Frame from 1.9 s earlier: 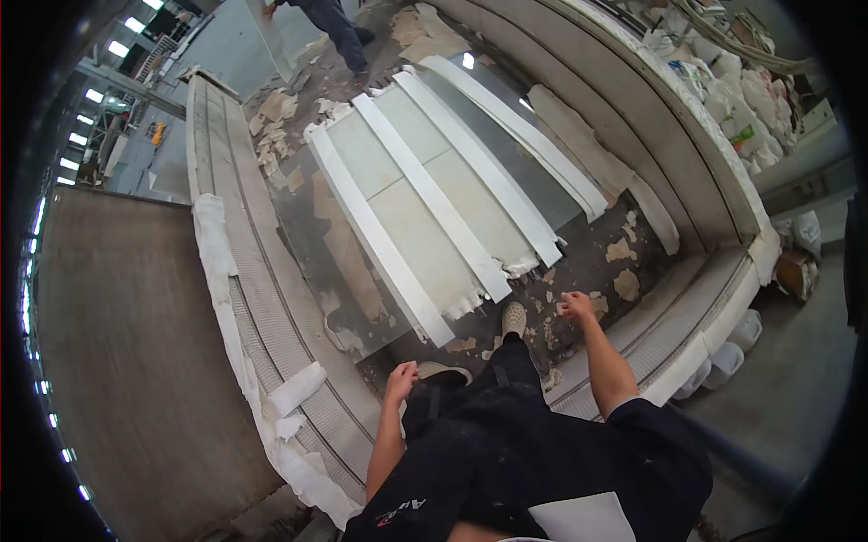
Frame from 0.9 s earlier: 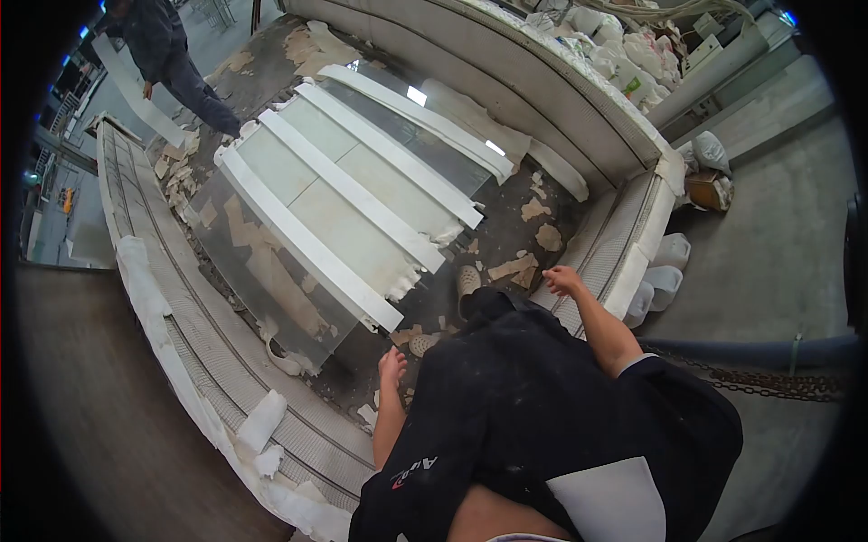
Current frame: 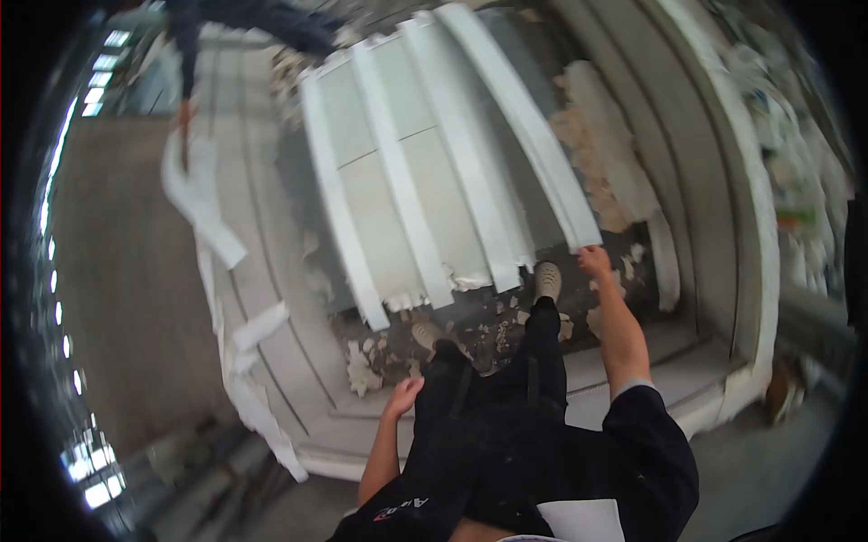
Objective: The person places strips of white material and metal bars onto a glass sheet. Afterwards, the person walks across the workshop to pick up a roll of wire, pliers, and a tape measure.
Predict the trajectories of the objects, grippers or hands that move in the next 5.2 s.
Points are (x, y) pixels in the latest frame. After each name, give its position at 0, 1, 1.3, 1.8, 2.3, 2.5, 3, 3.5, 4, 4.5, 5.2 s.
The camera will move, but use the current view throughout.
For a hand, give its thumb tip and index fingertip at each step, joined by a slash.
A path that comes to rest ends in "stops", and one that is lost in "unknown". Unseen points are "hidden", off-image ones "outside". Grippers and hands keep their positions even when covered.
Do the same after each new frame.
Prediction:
long white strip: (532, 122) (532, 122) (532, 122) (532, 122) (532, 122) (532, 122) (528, 116) (523, 120) (534, 140) (518, 130) (504, 99)
left hand: (418, 379)/(417, 378) (398, 349)/(407, 351) (385, 332)/(394, 333) (384, 337)/(390, 341) (422, 350)/(427, 356) (442, 367)/(446, 373) (469, 373)/(471, 380) (467, 369)/(469, 373) (473, 370)/(476, 374) (472, 376)/(475, 379) (462, 397)/(469, 396)
right hand: (579, 248)/(579, 252) (518, 274)/(525, 276) (510, 287)/(516, 292) (565, 325)/(569, 331) (576, 215)/(587, 212) (578, 193)/(592, 189) (560, 192)/(583, 181) (552, 196)/(572, 189) (556, 194)/(566, 190) (543, 197)/(545, 200) (551, 152)/(553, 158)

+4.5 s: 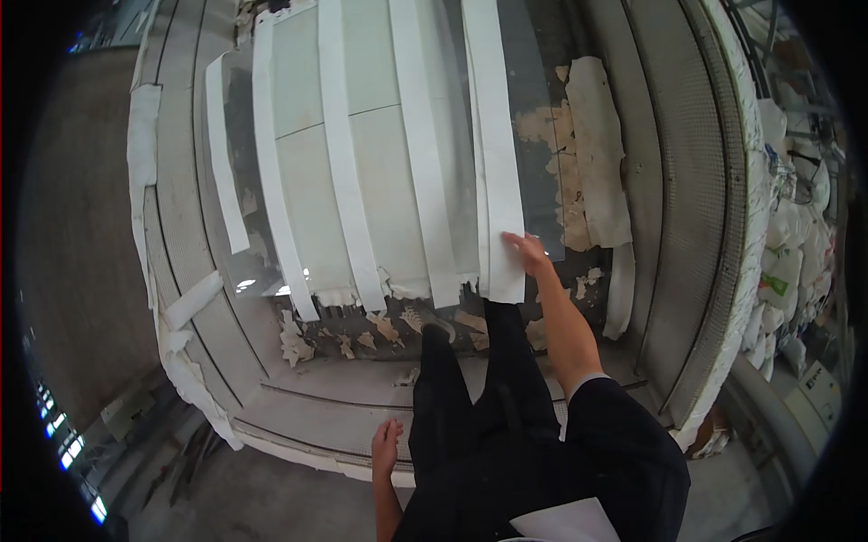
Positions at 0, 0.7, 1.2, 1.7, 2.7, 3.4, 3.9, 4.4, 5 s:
long white strip: (496, 135) (488, 101) (496, 106) (428, 22) (424, 218) (483, 366) (38, 212) (36, 264) (105, 455)
left hand: (392, 424)/(396, 421) (382, 434)/(390, 430) (368, 431)/(379, 427) (354, 424)/(367, 426) (281, 334)/(289, 334) (318, 363)/(326, 363) (325, 397)/(334, 401) (245, 372)/(252, 377) (180, 370)/(196, 351)
right hand: (505, 235)/(507, 233) (530, 207)/(530, 209) (528, 213)/(536, 206) outside (422, 421)/(442, 390) unknown

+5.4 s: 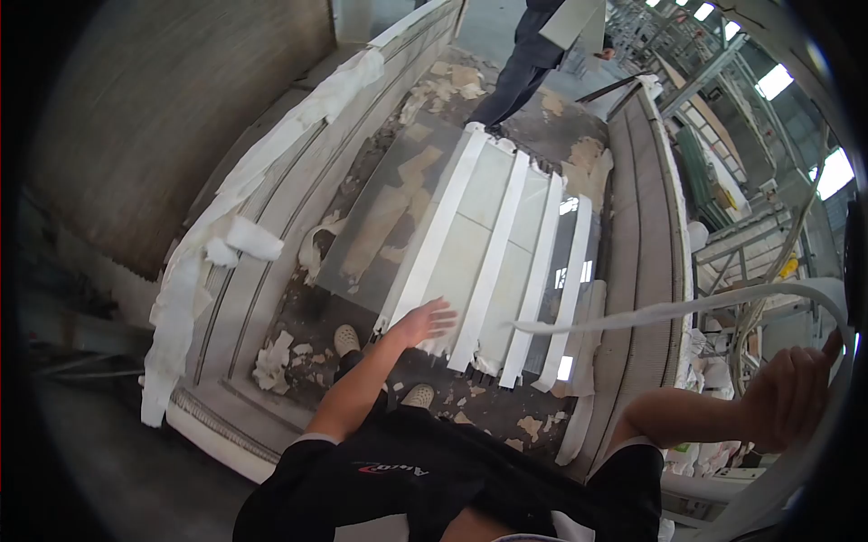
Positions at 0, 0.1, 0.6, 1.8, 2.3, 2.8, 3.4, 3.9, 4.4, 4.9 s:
long white strip: (692, 306) (704, 274) (555, 106) (438, 163) (455, 281) (436, 295) (426, 194) (418, 199) (407, 219) (407, 217)
left hand: (436, 299)/(447, 305) (406, 297)/(417, 305) (278, 292)/(280, 301) (315, 230)/(322, 254) (371, 203)/(385, 217) (374, 178)/(377, 179) (444, 61)/(446, 59) (331, 248)/(322, 250) (293, 258)/(288, 267) (367, 211)/(364, 217)
right hand: (832, 384)/(836, 308) (841, 317)/(830, 242) outside (431, 100)/(440, 97) (483, 100)/(474, 86) (463, 396)/(466, 401) (433, 294)/(437, 300) (404, 248)/(409, 256) (388, 273)/(396, 283) (437, 330)/(437, 335)

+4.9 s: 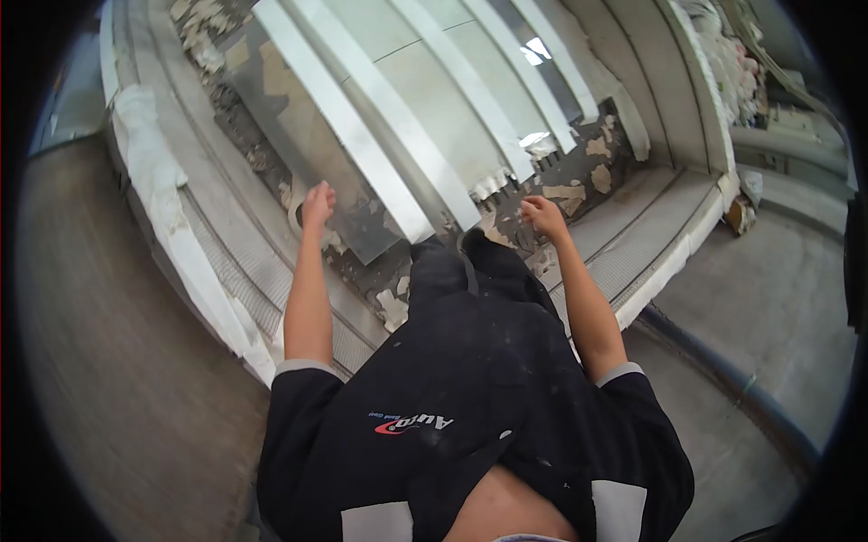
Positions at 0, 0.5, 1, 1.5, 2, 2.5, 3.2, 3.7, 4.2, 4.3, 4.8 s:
left hand: (330, 186)/(333, 191) (460, 280)/(436, 300) (495, 294)/(474, 293) (440, 313)/(437, 316) (411, 301)/(412, 305) (415, 262)/(414, 265) (834, 184)/(822, 137) (614, 222)/(597, 205) (622, 178)/(618, 177) (660, 146)/(652, 146) (695, 140)/(686, 142)
right hand: (523, 203)/(522, 202) (543, 247)/(538, 241) (569, 219)/(565, 219) (565, 230)/(561, 231) (559, 273)/(555, 270) (569, 302)/(566, 302) (617, 256)/(612, 255) (647, 270)/(639, 266) (673, 238)/(665, 235) (678, 232)/(670, 230) (706, 194)/(700, 194)

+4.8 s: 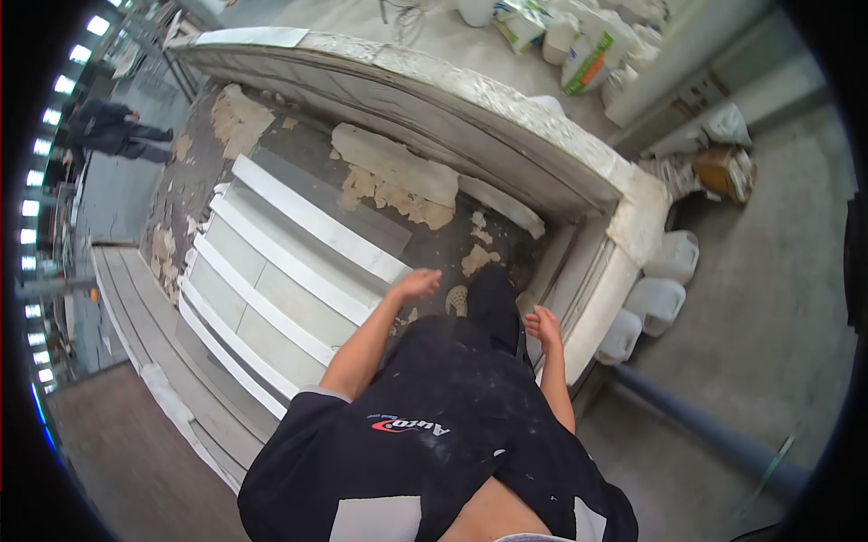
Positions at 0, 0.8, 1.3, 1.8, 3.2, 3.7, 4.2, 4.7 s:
left hand: (438, 270)/(438, 276) (385, 212)/(390, 224) (361, 198)/(365, 202) (266, 182)/(276, 188) (223, 166)/(234, 169) (229, 186)/(238, 189) (226, 189)/(235, 192) (232, 170)/(242, 171)
right hand: (536, 307)/(532, 308) (518, 154)/(517, 158) (401, 111)/(402, 118) (306, 60)/(311, 64) (211, 103)/(215, 103) (174, 95)/(178, 96) (141, 93)/(145, 86) (120, 100)/(128, 79)

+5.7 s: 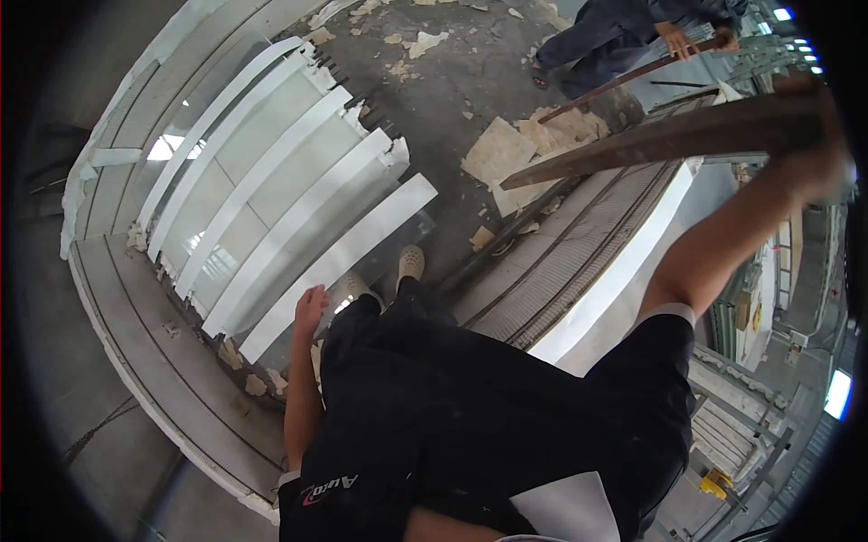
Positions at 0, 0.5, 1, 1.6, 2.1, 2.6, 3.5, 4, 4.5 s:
rusty square metal bar: (678, 138) (594, 230) (223, 331) (185, 363) (205, 347) (197, 318) (283, 292) (281, 246) (266, 239)
left hand: (320, 287)/(324, 289) (360, 268)/(371, 271) (212, 325)/(239, 292) (176, 391)/(177, 382) (177, 386)/(182, 385) (159, 409)/(159, 380) (238, 348)/(246, 344) (232, 299)/(245, 304) (231, 275)/(243, 284)

